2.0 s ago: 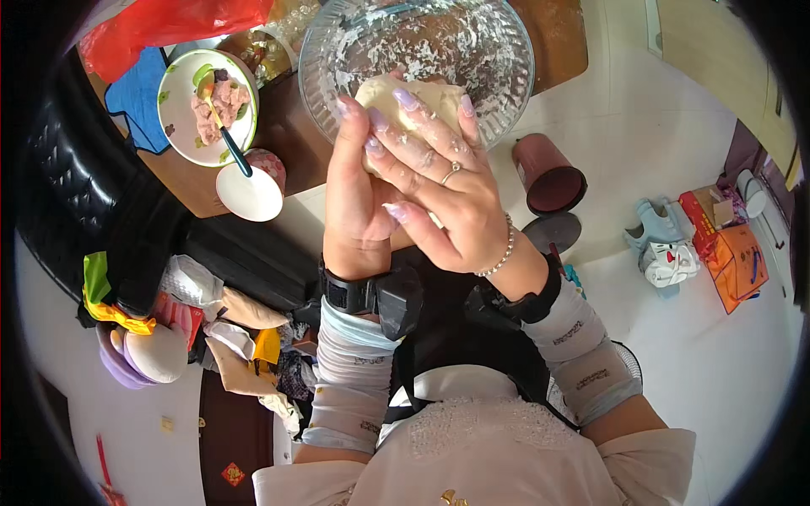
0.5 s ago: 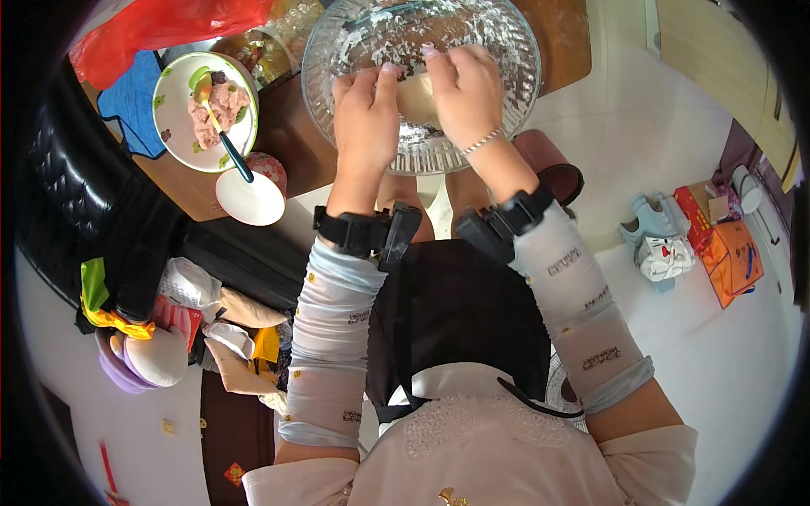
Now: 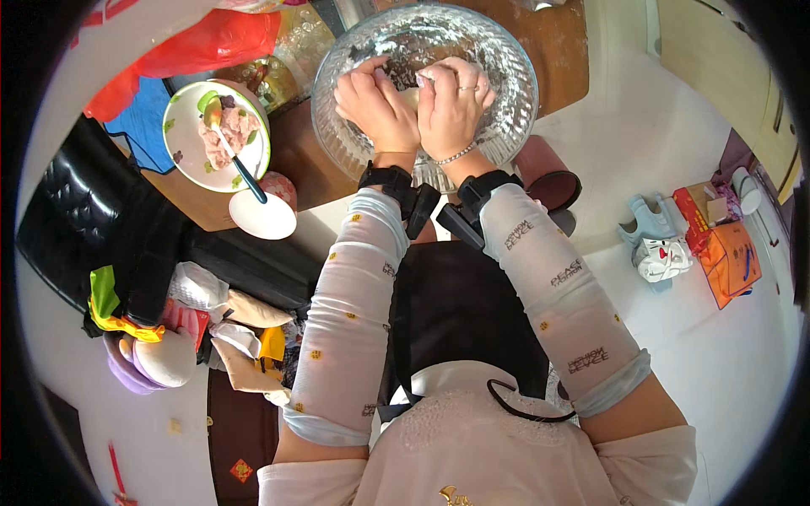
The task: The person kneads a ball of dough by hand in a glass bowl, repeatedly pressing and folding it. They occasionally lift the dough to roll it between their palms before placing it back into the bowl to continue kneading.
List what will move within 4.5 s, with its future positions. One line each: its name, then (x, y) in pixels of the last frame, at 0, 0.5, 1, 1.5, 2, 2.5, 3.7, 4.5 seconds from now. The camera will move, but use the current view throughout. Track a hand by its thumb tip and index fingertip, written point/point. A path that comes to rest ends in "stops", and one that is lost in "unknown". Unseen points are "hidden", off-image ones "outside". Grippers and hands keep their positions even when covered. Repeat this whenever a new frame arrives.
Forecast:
ball of white dough: (411, 101) (415, 109) (419, 113) (421, 90) (426, 140) (420, 125) (420, 113) (423, 112)
left hand: (380, 74)/(383, 63) (394, 72)/(394, 60) (395, 50)/(396, 33) (372, 56)/(383, 54) (394, 86)/(394, 82) (403, 101)/(410, 86) (397, 43)/(402, 25) (461, 129)/(449, 86)
right hand: (423, 84)/(424, 70) (417, 82)/(414, 62) (418, 63)/(415, 43) (437, 40)/(438, 44) (433, 100)/(439, 100) (424, 104)/(421, 87) (417, 53)/(413, 39) (553, 96)/(456, 77)

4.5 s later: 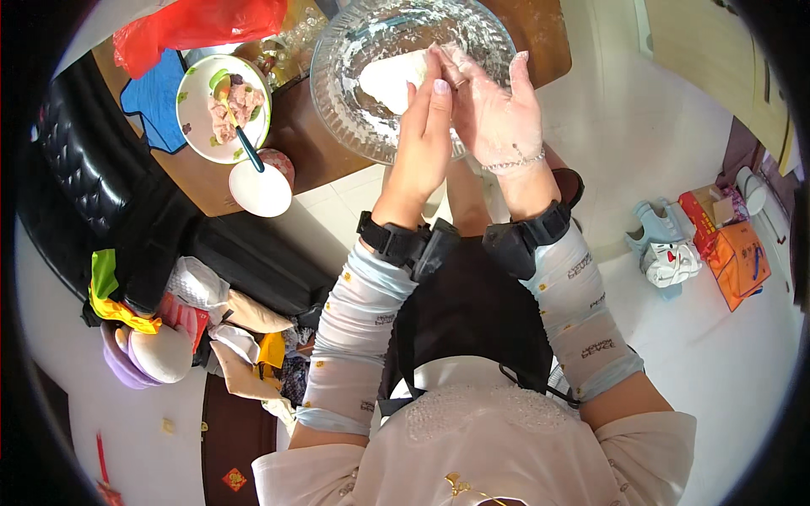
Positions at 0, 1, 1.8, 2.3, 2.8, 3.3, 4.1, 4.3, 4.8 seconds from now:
left hand: (443, 84)/(435, 57) (421, 114)/(440, 87) (384, 105)/(418, 84) (366, 113)/(412, 92) unknown
right hand: (529, 53)/(442, 51) (442, 88)/(445, 52) (403, 120)/(418, 75) (491, 67)/(438, 65) (432, 126)/(439, 80) (410, 142)/(425, 95) (520, 100)/(432, 85) (505, 100)/(423, 86) (512, 105)/(434, 85)

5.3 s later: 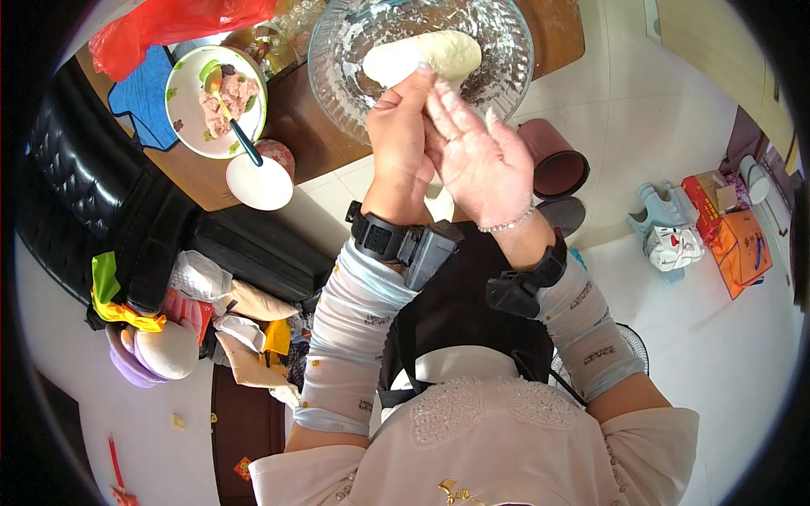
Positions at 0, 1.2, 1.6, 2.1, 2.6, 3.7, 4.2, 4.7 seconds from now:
ball of white dough: (421, 58) (421, 58) (421, 58) (422, 65) (421, 80) (414, 69) (416, 74) (405, 66)
left hand: (428, 77)/(430, 71) (442, 76)/(434, 63) (439, 94)/(434, 72) (364, 59)/(365, 54) (355, 42)/(377, 63) (389, 42)/(389, 29) (392, 28)/(392, 17) (390, 70)/(361, 38)
right hand: (503, 108)/(437, 86) (475, 119)/(430, 86) (442, 114)/(427, 83) (474, 41)/(478, 43) (434, 34)/(435, 51) (412, 28)/(407, 10) (401, 19)/(400, 1) (403, 29)/(429, 23)

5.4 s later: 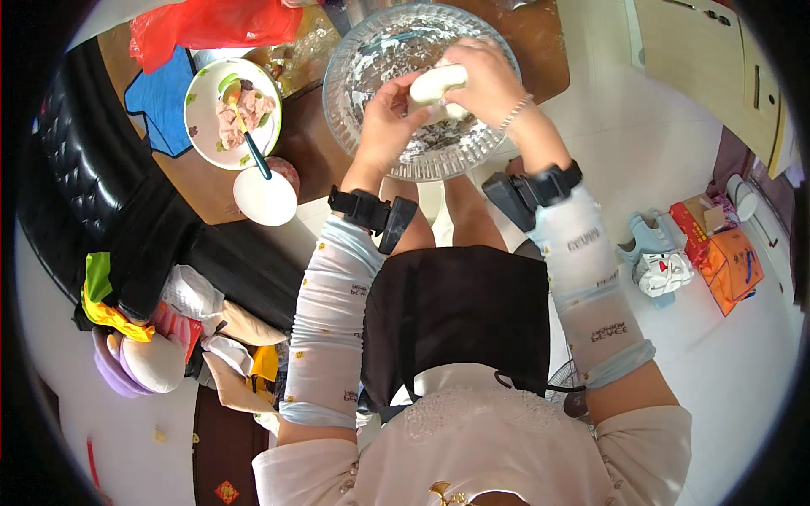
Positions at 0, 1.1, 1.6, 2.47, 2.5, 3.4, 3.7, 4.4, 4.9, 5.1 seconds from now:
ball of white dough: (439, 89) (437, 114) (435, 107) (429, 92) (432, 94) (430, 101) (430, 108) (428, 108) (429, 91) (430, 95)
left hand: (431, 108)/(422, 76) (426, 64)/(426, 51) (435, 66)/(437, 54) (409, 40)/(409, 48) (411, 38)/(411, 49) (409, 76)/(408, 63) (410, 71)/(416, 58) (414, 62)/(418, 50) (405, 56)/(406, 50) (411, 50)/(404, 55)
right hand: (448, 90)/(447, 67) (433, 64)/(442, 66) (433, 68)/(439, 66) (434, 41)/(442, 56) (434, 40)/(443, 56) (440, 65)/(442, 55) (435, 63)/(437, 49) (425, 56)/(425, 39) (447, 47)/(444, 49) (440, 43)/(446, 52)

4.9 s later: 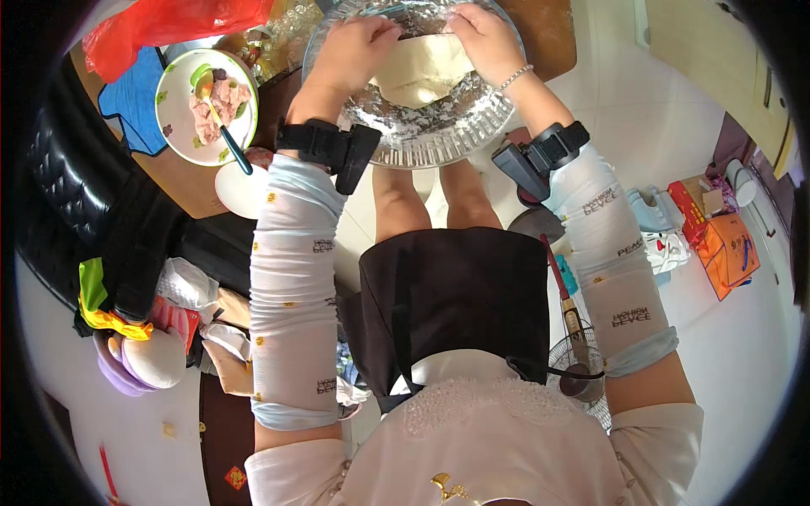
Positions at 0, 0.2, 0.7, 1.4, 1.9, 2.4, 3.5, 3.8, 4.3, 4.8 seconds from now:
ball of white dough: (421, 68) (422, 72) (419, 83) (423, 90) (416, 72) (420, 74) (417, 86) (420, 72) (424, 69) (425, 109)
left hand: (394, 31)/(395, 25) (402, 25)/(394, 30) (404, 83)/(410, 57) (396, 42)/(416, 71) (392, 40)/(383, 41) (401, 49)/(402, 41) (399, 41)/(400, 38) (396, 56)/(394, 33) (405, 84)/(390, 55) (402, 123)/(413, 89)
right hand: (441, 21)/(439, 22) (434, 16)/(441, 25) (436, 86)/(429, 54) (424, 40)/(432, 63) (429, 41)/(439, 44) (424, 45)/(436, 47) (417, 36)/(429, 35) (451, 44)/(457, 37) (438, 79)/(460, 47) (449, 115)/(449, 93)

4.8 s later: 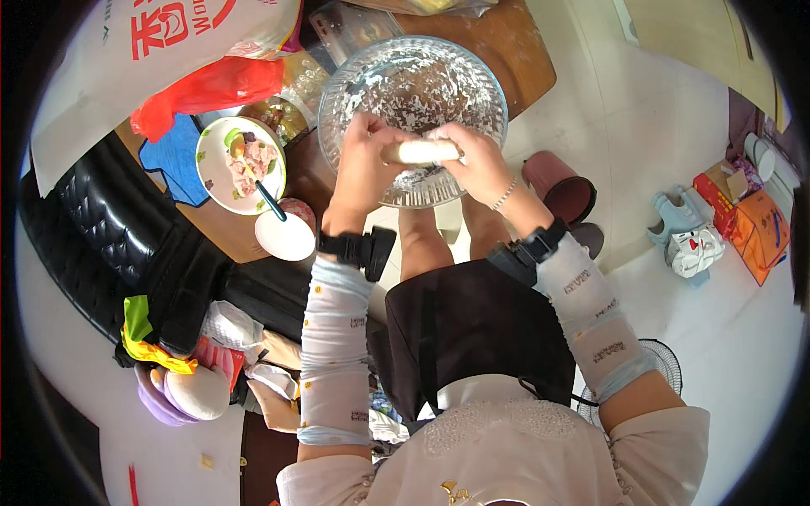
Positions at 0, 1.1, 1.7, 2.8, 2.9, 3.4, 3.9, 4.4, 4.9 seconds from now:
ball of white dough: (421, 152) hidden (420, 115) (428, 114) (430, 110) (418, 116) (407, 123) (409, 147) (407, 141)
left hand: (405, 167)/(408, 136) (408, 109)/(397, 103) unknown
right hand: (443, 154)/(438, 134) (407, 103)/(406, 97) (367, 138)/(357, 117) (376, 151)/(363, 135) (374, 147)/(364, 132) (389, 98)/(383, 72) (423, 133)/(423, 90) (431, 146)/(420, 123) (407, 125)/(403, 106)

